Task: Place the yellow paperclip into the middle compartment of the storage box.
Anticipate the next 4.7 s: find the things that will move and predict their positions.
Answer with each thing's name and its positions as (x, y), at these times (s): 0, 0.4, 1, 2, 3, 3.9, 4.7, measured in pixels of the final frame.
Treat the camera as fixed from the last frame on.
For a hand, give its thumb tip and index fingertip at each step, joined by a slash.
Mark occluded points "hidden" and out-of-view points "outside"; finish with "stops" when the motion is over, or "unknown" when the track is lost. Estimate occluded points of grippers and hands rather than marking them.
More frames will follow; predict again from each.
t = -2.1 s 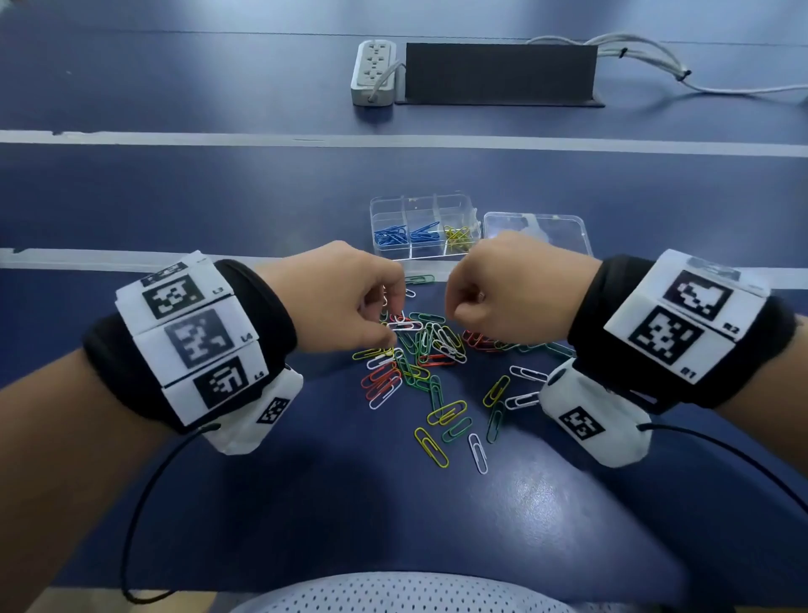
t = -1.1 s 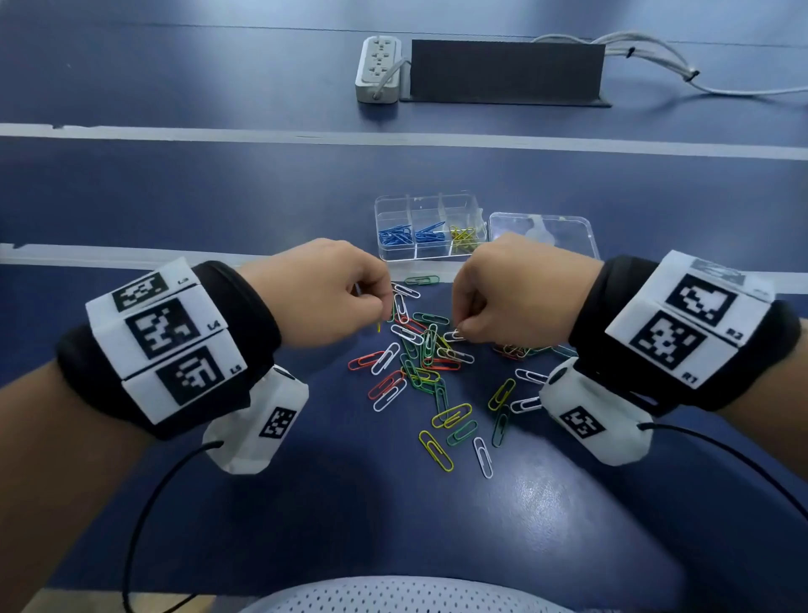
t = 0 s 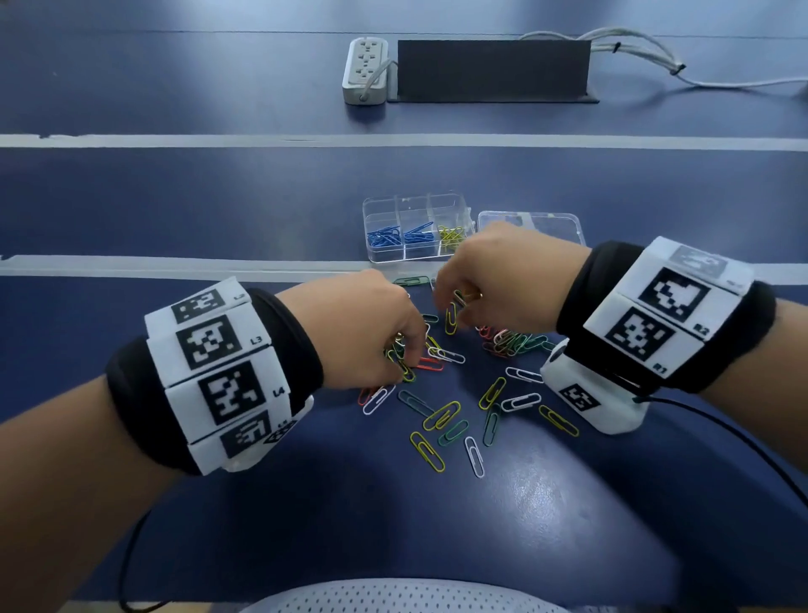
yellow paperclip: (492, 393) (492, 393) (492, 393) (492, 393) (485, 401) (573, 404) (469, 382)
left hand: (413, 362)/(424, 358) (417, 353)/(409, 353) (444, 198)/(465, 201) (438, 211)/(469, 194) (427, 341)/(431, 346) (436, 353)/(426, 357) (421, 427)/(405, 411)
right hand: (452, 313)/(429, 311) (453, 315)/(465, 321) (465, 202)/(456, 217) (490, 225)/(445, 233) (482, 394)/(486, 399) (543, 418)/(542, 407) (442, 401)/(425, 395)

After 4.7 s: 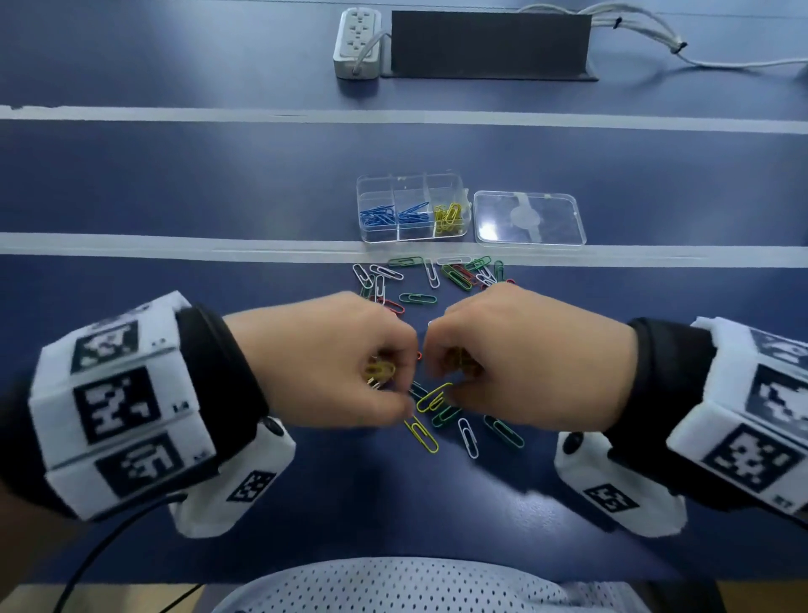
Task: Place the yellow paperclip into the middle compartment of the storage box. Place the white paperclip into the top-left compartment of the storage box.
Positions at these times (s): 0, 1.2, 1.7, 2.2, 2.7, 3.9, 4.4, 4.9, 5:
yellow paperclip: (465, 363) hidden (475, 187) hidden hidden hidden hidden hidden hidden
left hand: (415, 407)/(400, 392) (428, 219)/(456, 225) (453, 170)/(458, 169) (423, 177)/(440, 143) (414, 189)/(424, 162) (383, 259)/(390, 260) (387, 268)/(382, 264) (377, 258)/(384, 260) (378, 260)/(386, 260)
right hand: (437, 382)/(419, 376) (468, 185)/(447, 192) (465, 159)/(455, 174) (473, 164)/(444, 164) (452, 190)/(443, 197) (457, 268)/(453, 268) (441, 271)/(449, 274) (443, 242)/(420, 257) (440, 243)/(424, 262)

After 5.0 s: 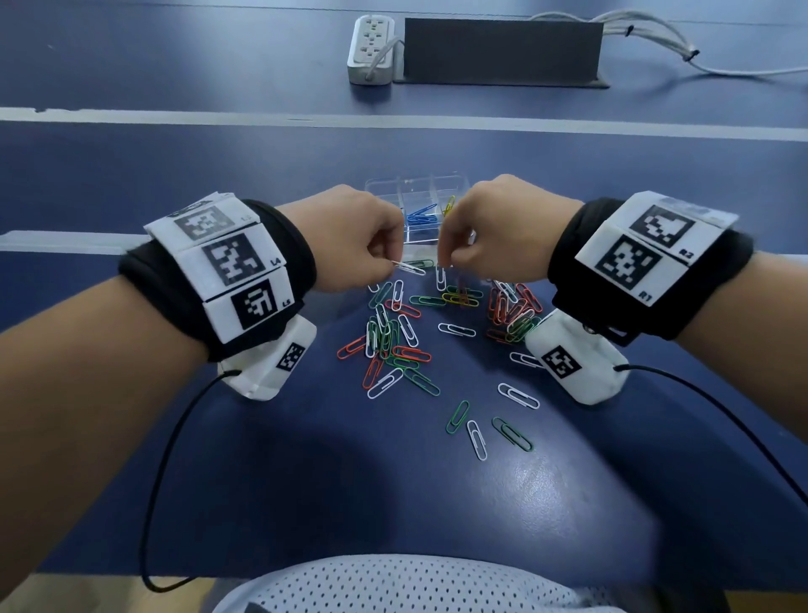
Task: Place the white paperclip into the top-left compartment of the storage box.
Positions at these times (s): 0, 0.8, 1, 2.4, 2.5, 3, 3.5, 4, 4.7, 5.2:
yellow paperclip: (460, 300) (444, 221) (450, 211) hidden hidden hidden hidden hidden hidden hidden
white paperclip: (441, 277) (441, 277) (441, 277) hidden hidden (423, 260) (445, 260) hidden hidden (412, 171)
left hand: (390, 262)/(397, 262) (375, 229)/(367, 233) (387, 223)/(383, 233) (377, 301)/(389, 276) (370, 307)/(386, 279) (364, 289)/(371, 288) (396, 253)/(403, 266) (420, 304)/(407, 286) (393, 175)/(385, 178) (388, 171)/(392, 166)
right hand: (451, 246)/(434, 264) (438, 213)/(446, 218) (440, 197)/(451, 196) (412, 273)/(412, 265) (403, 293)/(394, 284) (413, 274)/(399, 286) (435, 273)/(405, 275) (441, 326)/(425, 339) (401, 162)/(392, 173) (394, 160)/(388, 161)

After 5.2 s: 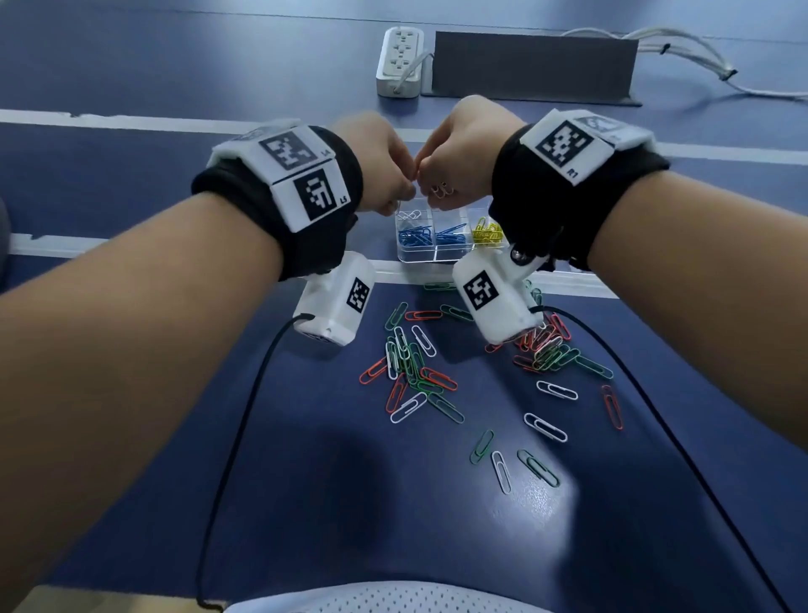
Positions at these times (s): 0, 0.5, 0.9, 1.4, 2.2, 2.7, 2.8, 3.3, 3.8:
white paperclip: (557, 391) (557, 391) (557, 391) (544, 386) (557, 384) (563, 409) (558, 407) hidden hidden
white paperclip: (424, 340) (424, 340) (424, 340) (431, 347) (388, 289) hidden hidden hidden hidden
white paperclip: (401, 341) (401, 341) (401, 341) (401, 341) (401, 341) (401, 351) (407, 346) (420, 325) hidden
left hand: (418, 190)/(421, 184) (401, 177)/(413, 147) (426, 274)/(425, 276) (439, 341)/(437, 336) (390, 301)/(404, 306) (405, 352)/(416, 342) (404, 345)/(406, 342) (409, 316)/(413, 306) (396, 343)/(396, 341)
right hand: (424, 179)/(417, 178) (433, 164)/(418, 160) (481, 278)/(466, 285) (547, 396)/(544, 388) (568, 388)/(537, 379) (534, 433)/(524, 424) (544, 431)/(526, 429) (468, 318)/(452, 338) (413, 311)/(410, 319)

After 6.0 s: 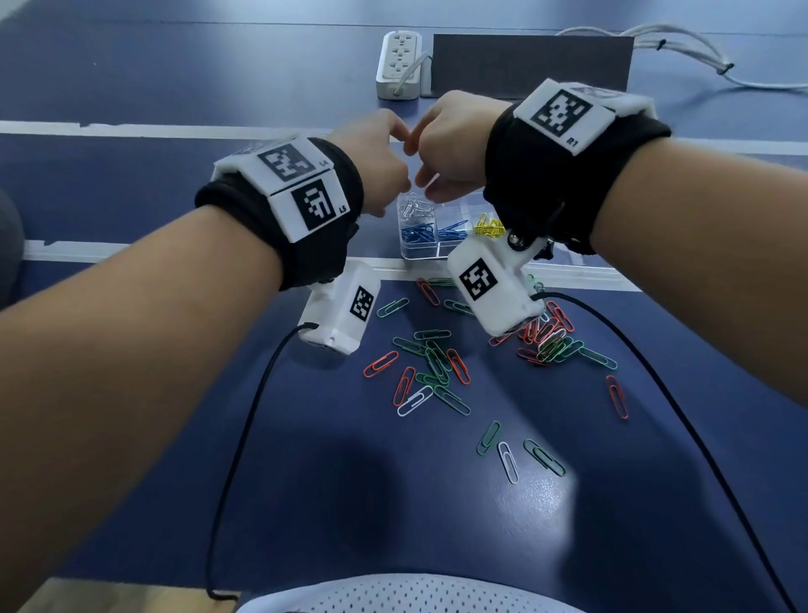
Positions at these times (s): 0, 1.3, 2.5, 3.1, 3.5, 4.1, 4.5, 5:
white paperclip: hidden hidden (553, 351) (553, 351) (547, 358) (536, 347) (521, 347) (510, 368)
white paperclip: hidden hidden hidden hidden (519, 314) (501, 314) (487, 324) hidden
left hand: (403, 182)/(418, 148) (397, 200)/(432, 155) (554, 306)/(537, 299) (539, 313)/(540, 313) (513, 306)/(529, 310) (501, 328)/(521, 311) (492, 348)/(505, 335) (439, 420)/(411, 381)
right hand: (419, 157)/(405, 153) (452, 177)/(407, 183) (535, 311)/(556, 315) (569, 326)/(564, 333) (544, 343)/(542, 348) (544, 316)/(538, 320) (522, 340)/(512, 344) (509, 364)/(476, 368)

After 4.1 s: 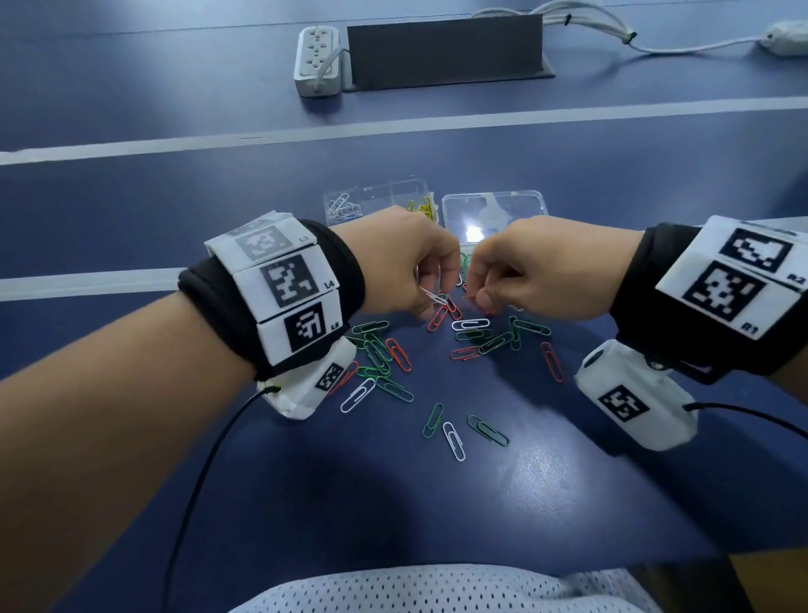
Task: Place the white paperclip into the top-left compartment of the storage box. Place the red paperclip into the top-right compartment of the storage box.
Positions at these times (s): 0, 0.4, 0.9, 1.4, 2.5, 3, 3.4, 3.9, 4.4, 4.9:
white paperclip: (471, 325) (457, 327) (444, 349) hidden hidden hidden hidden hidden hidden hidden
white paperclip: (434, 297) (419, 309) hidden hidden hidden hidden hidden hidden hidden hidden
left hand: (436, 311)/(453, 291) (427, 331)/(437, 316) (381, 410)/(343, 375) (346, 372)/(347, 370) (332, 186)/(347, 192) (324, 178)/(343, 180) (312, 180)/(338, 181) (314, 194)/(331, 190) (331, 247)/(335, 240) (347, 268)/(339, 252)
right hand: (476, 293)/(469, 298) (457, 320)/(451, 325) (442, 344)/(413, 353) (440, 439)/(434, 425) (336, 175)/(340, 171) (335, 156)/(329, 151) (338, 176)/(316, 148) (333, 181)/(309, 153) (359, 192)/(298, 113) (387, 188)/(339, 187)

